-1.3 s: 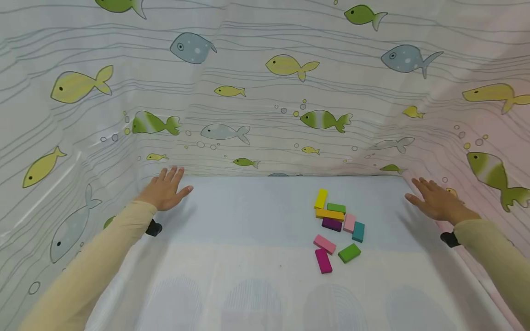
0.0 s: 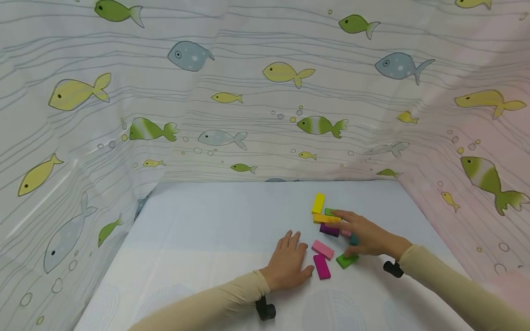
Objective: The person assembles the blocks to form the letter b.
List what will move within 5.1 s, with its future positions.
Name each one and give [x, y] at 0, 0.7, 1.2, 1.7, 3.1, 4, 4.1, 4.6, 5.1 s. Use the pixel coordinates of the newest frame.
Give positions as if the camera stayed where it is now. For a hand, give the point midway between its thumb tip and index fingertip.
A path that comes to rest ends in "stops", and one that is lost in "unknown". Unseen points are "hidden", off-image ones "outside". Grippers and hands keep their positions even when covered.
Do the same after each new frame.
magenta block: [321, 267] [321, 267] [321, 267] [322, 265] [316, 263] [300, 260] [299, 260] [293, 259] [290, 258]
light pink block: [323, 249] [323, 249] [323, 249] [323, 250] [321, 247] [311, 244] [311, 244] [308, 240] [301, 235]
left hand: [304, 258] [315, 268] [314, 267] [314, 266] [307, 268] [292, 263] [291, 262] [286, 262] [283, 261]
right hand: [331, 240] [324, 250] [325, 254] [328, 256] [315, 250] [307, 245] [308, 245] [304, 242] [296, 237]

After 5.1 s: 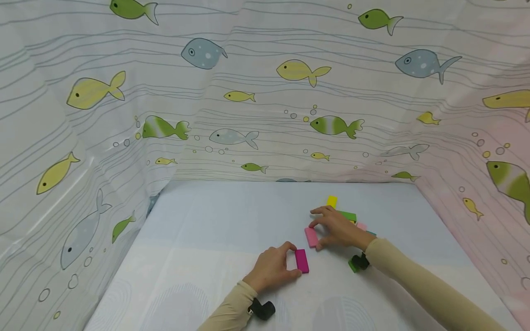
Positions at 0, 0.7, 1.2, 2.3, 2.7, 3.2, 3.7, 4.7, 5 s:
magenta block: [301, 261] [298, 260] [295, 257] stops
light pink block: [312, 237] [303, 233] [300, 231] [291, 231] stops
left hand: [294, 264] [290, 263] [287, 260] [283, 254] [283, 256] [284, 257] [282, 256] [285, 251] [286, 251]
right hand: [307, 239] [299, 236] [295, 234] [288, 235] [287, 236] [287, 233] [287, 233] [286, 234] [287, 238]

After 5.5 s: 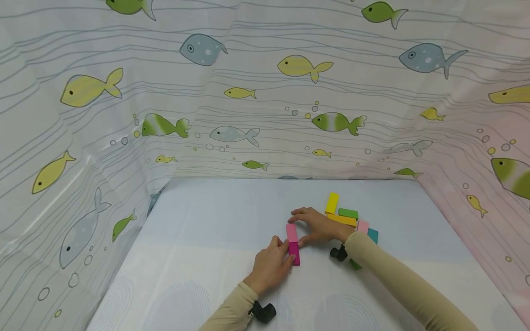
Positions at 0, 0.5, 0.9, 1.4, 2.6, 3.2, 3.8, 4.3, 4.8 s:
yellow block: [332, 203] [332, 203] [332, 203] [332, 203] [332, 202] [322, 202] [314, 201] [304, 202] [295, 204]
right hand: [288, 235] [287, 233] [290, 230] [324, 207] [331, 203] [322, 201] [310, 199] [299, 200] [290, 202]

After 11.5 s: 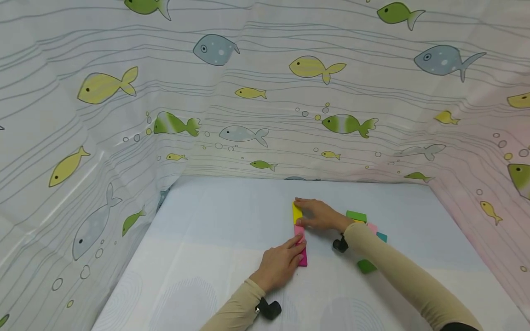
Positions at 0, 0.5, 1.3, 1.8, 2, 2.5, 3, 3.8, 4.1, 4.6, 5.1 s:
orange-yellow long block: hidden hidden [346, 222] [343, 220] [340, 217] [332, 212] [326, 208] [319, 211] [318, 209] [313, 202] [306, 196]
right hand: [290, 213] [311, 207] [342, 221] [339, 221] [337, 219] [330, 213] [324, 209] [314, 210] [314, 209] [308, 203] [301, 197]

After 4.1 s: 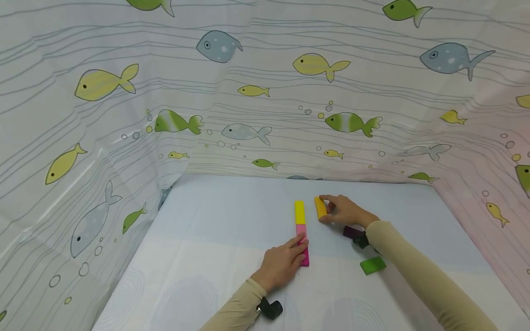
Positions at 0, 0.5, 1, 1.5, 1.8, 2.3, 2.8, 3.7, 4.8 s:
orange-yellow long block: [320, 209] [316, 202] [309, 196] [305, 192] [305, 190] [302, 188] [299, 189] [296, 191] [296, 193]
right hand: [316, 209] [310, 203] [303, 197] [301, 192] [301, 189] [298, 186] [295, 187] [292, 191] [292, 192]

